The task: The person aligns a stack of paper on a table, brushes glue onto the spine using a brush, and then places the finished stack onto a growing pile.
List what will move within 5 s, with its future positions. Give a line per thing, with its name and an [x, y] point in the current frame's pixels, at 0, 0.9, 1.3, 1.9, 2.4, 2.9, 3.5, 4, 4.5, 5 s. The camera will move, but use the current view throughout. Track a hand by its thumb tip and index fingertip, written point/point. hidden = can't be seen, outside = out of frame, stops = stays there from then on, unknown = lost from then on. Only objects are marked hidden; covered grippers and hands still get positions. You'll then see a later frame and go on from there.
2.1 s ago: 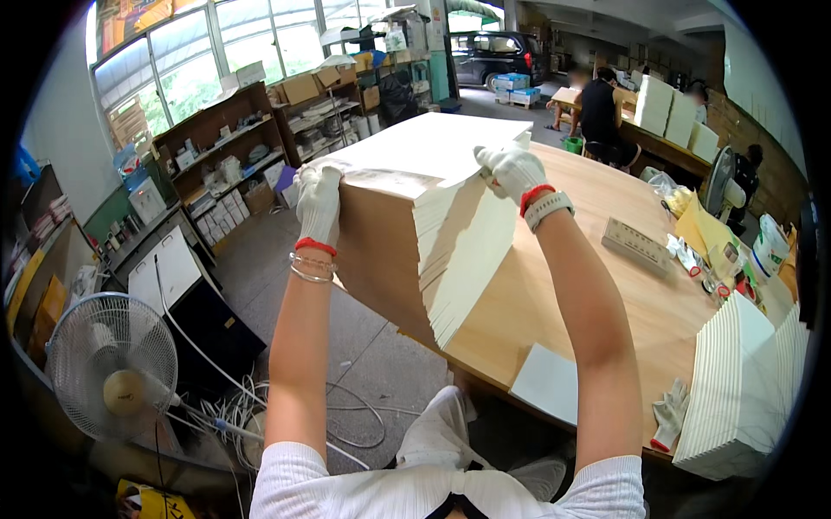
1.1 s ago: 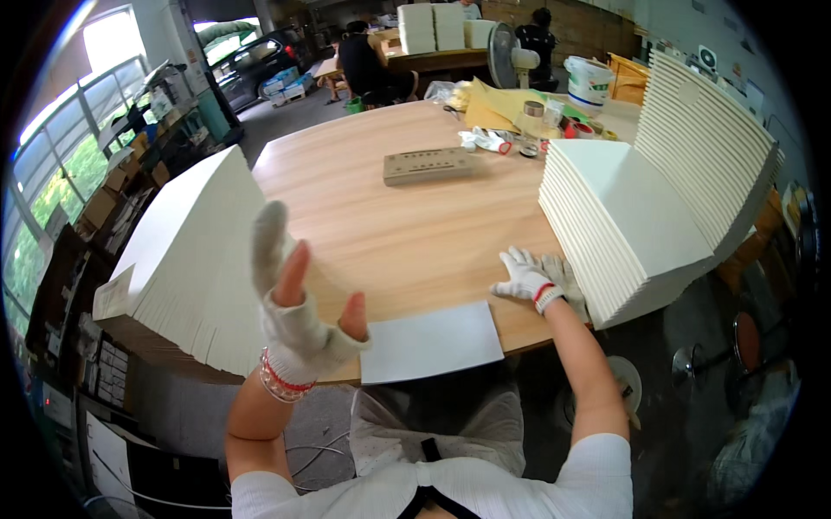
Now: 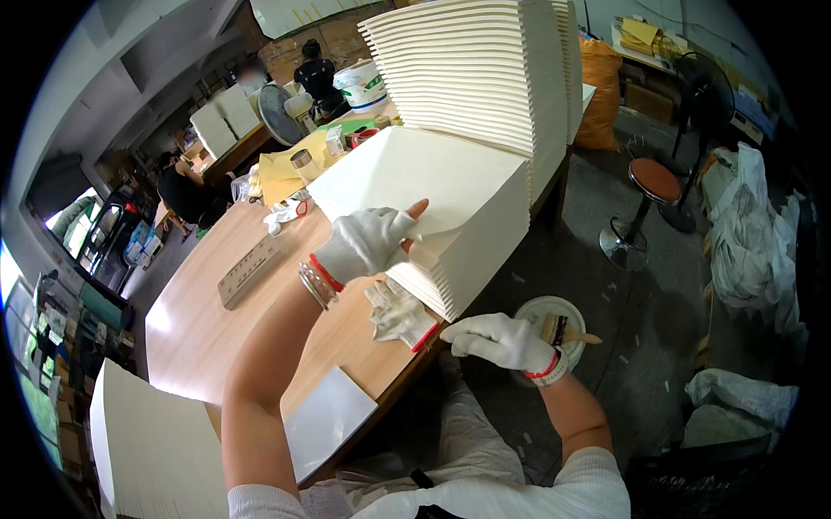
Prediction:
white paper pad: [418, 179] [431, 169] [422, 173] [411, 173] [309, 289] [284, 374] [281, 376] [286, 375] [279, 375] [279, 375]
left hand: [403, 246]/[416, 207] [379, 220]/[360, 210] [371, 196]/[383, 198] [371, 205]/[383, 206] [263, 334]/[275, 325] [265, 411]/[268, 405] [303, 468]/[281, 452] [307, 471]/[286, 456] [301, 468]/[276, 449] [319, 479]/[297, 442]
right hand: [463, 342]/[447, 335] [427, 289]/[456, 268] [431, 283]/[466, 272] [528, 158]/[528, 152] [389, 295]/[369, 305] [329, 342]/[335, 342] [333, 346]/[340, 340] [332, 349]/[338, 341] [316, 353]/[325, 348] [330, 377]/[340, 380]

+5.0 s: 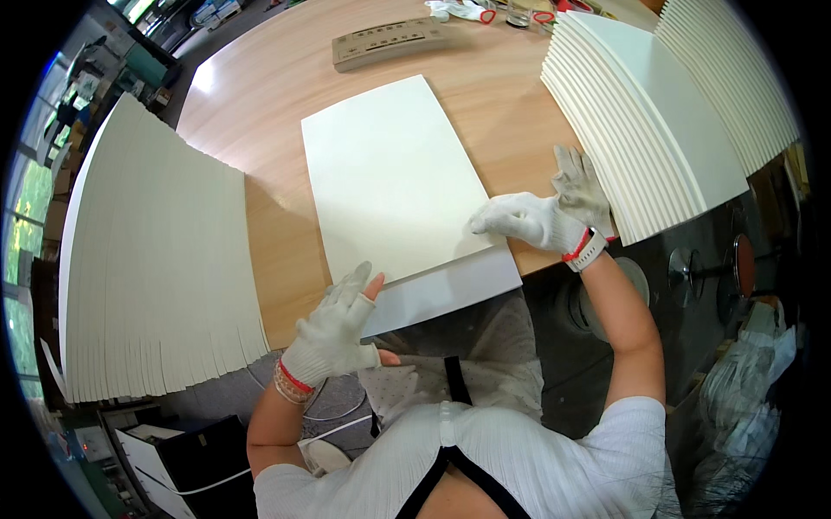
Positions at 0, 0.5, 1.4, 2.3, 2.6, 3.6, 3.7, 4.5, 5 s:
white paper pad: [396, 178] [400, 178] [391, 172] [394, 170] [393, 170] [40, 251] [32, 260] [56, 229] [56, 229]
white paper pad: [675, 104] [675, 104] [675, 104] [675, 104] [675, 104] [675, 104] [675, 104] [675, 104] [657, 104]
brown printed header strip with white back: [435, 288] [442, 283] [409, 246] [417, 253] [416, 243] [64, 333] [53, 335] hidden hidden
left hand: [381, 340]/[382, 284] [368, 313]/[366, 307] [352, 265]/[338, 260] [370, 263]/[440, 231] [377, 263]/[415, 232] [64, 366]/[39, 353] [41, 365]/[31, 358] [286, 283]/[281, 266] [645, 139]/[652, 123]
right hand: [487, 223]/[479, 227] [481, 225]/[475, 225] [463, 226]/[476, 217] [460, 241]/[459, 241] [476, 183]/[485, 172] [103, 127]/[115, 126] [70, 163]/[83, 163] [491, 214]/[489, 180] [629, 227]/[644, 191]

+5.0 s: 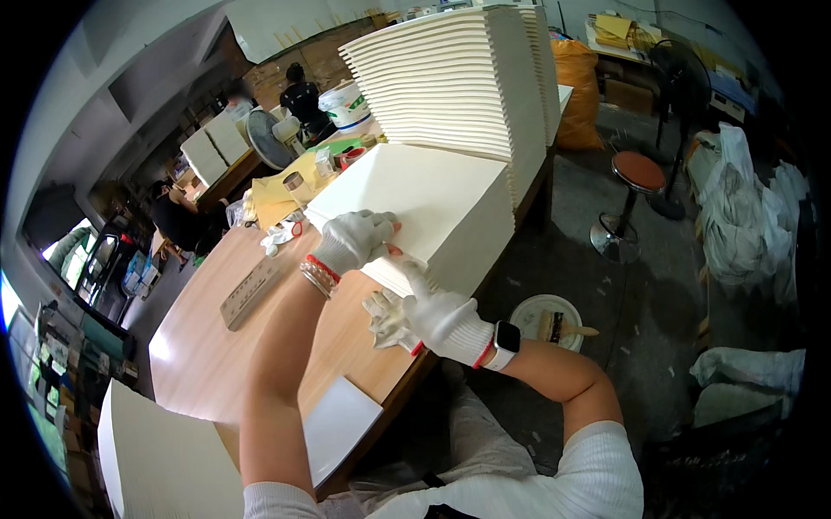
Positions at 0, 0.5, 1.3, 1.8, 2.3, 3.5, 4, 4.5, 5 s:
white paper pad: [413, 195] [404, 185] [396, 185] [394, 180] [314, 290] [288, 391] stops
brown printed header strip with white back: [335, 426] [335, 426] [335, 426] [335, 426] [335, 426] [335, 426] [335, 426] [348, 439] [347, 439]
left hand: [390, 249]/[388, 232] [378, 229]/[371, 230] [342, 231]/[358, 230] [366, 209]/[389, 216] [272, 342]/[286, 334] [320, 480]/[297, 466] [319, 483]/[298, 468] [336, 485]/[305, 451] [332, 485]/[296, 439]
right hand: [413, 319]/[406, 287] [415, 298]/[417, 280] [505, 169]/[489, 171] [503, 167]/[482, 168] [393, 286]/[366, 305] [337, 360]/[343, 358] [338, 363]/[346, 358] [338, 394]/[349, 390] [336, 390]/[343, 387]

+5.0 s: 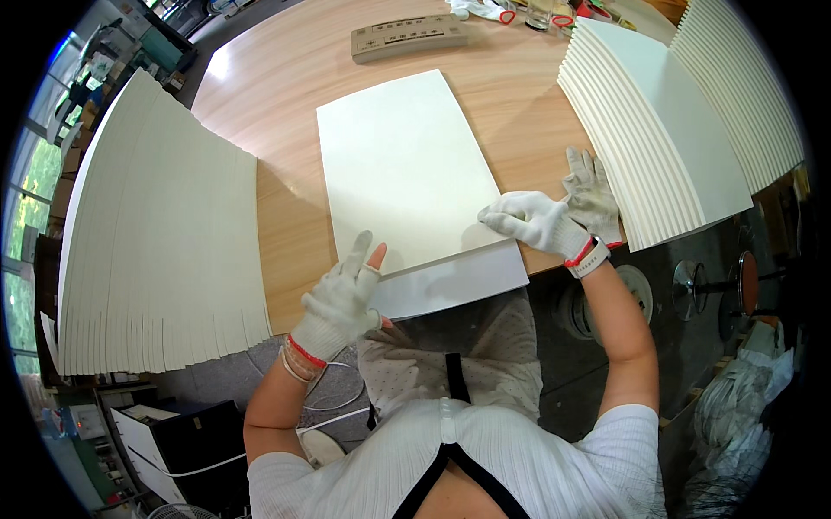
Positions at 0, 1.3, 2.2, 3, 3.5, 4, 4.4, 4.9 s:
white paper pad: [408, 173] [408, 165] [410, 165] [359, 152] [44, 221] [79, 209] [49, 217] [49, 217]
brown printed header strip with white back: [444, 280] [420, 238] [430, 243] [353, 226] [52, 306] hidden hidden hidden
left hand: [381, 322]/[380, 244] [362, 260]/[348, 237] [368, 251]/[443, 230] [330, 242]/[337, 251] [37, 328]/[35, 342] [56, 336]/[57, 328] [510, 175]/[545, 155] [654, 167]/[687, 167]
right hand: [492, 223]/[486, 218] [478, 220]/[493, 211] [508, 241]/[507, 238] [447, 118]/[437, 113] [88, 133]/[95, 127] [104, 188]/[125, 176] [590, 244]/[589, 217] [648, 323]/[645, 302]

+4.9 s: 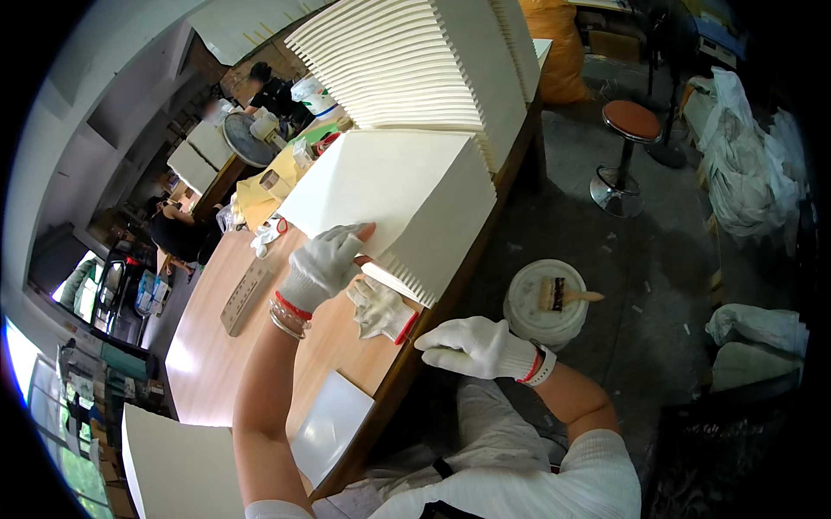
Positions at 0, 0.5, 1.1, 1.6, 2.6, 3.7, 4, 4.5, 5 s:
white paper pad: [377, 186] [377, 183] [371, 181] [366, 171] [291, 382] [289, 388] [290, 388] [283, 392] [286, 383]
left hand: [360, 259]/[369, 230] [368, 243]/[362, 210] [363, 238]/[349, 214] [336, 209]/[353, 207] [272, 424]/[276, 411] [329, 476]/[307, 463] [329, 477]/[309, 465] [334, 473]/[299, 440] [307, 450]/[303, 457]
right hand: [430, 361]/[424, 348] [428, 314]/[427, 302] [494, 153]/[477, 172] [447, 307]/[436, 323] [323, 338]/[328, 339] [328, 355]/[338, 352] [330, 356]/[339, 351] [335, 389]/[340, 385] [341, 389]/[345, 377]

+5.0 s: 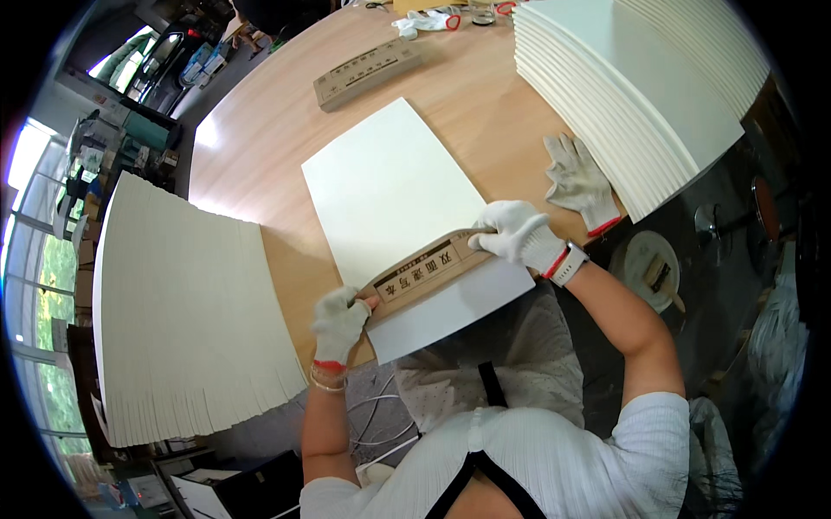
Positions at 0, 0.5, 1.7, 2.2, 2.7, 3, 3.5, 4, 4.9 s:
white paper pad: [396, 201] [390, 202] [392, 202] [220, 234] [93, 331] [97, 329] [110, 307] [102, 329] [102, 329]
brown printed header strip with white back: [423, 270] [428, 268] [417, 266] [245, 356] [111, 408] [110, 397] [118, 374] [106, 381] [106, 381]
left hand: [372, 299]/[359, 305] [392, 286]/[449, 236] [391, 288]/[423, 298] [261, 362]/[252, 338] [109, 393]/[103, 397] [106, 393]/[110, 391] [113, 410]/[122, 395] [141, 427]/[130, 430] [364, 396]/[319, 380]
right hand: [473, 243]/[479, 230] [471, 220]/[473, 214] [444, 178]/[449, 182] [351, 140]/[342, 131] [96, 264]/[114, 248] [111, 243]/[133, 224] [141, 116]/[150, 125] [184, 81]/[181, 98] [641, 169]/[609, 158]

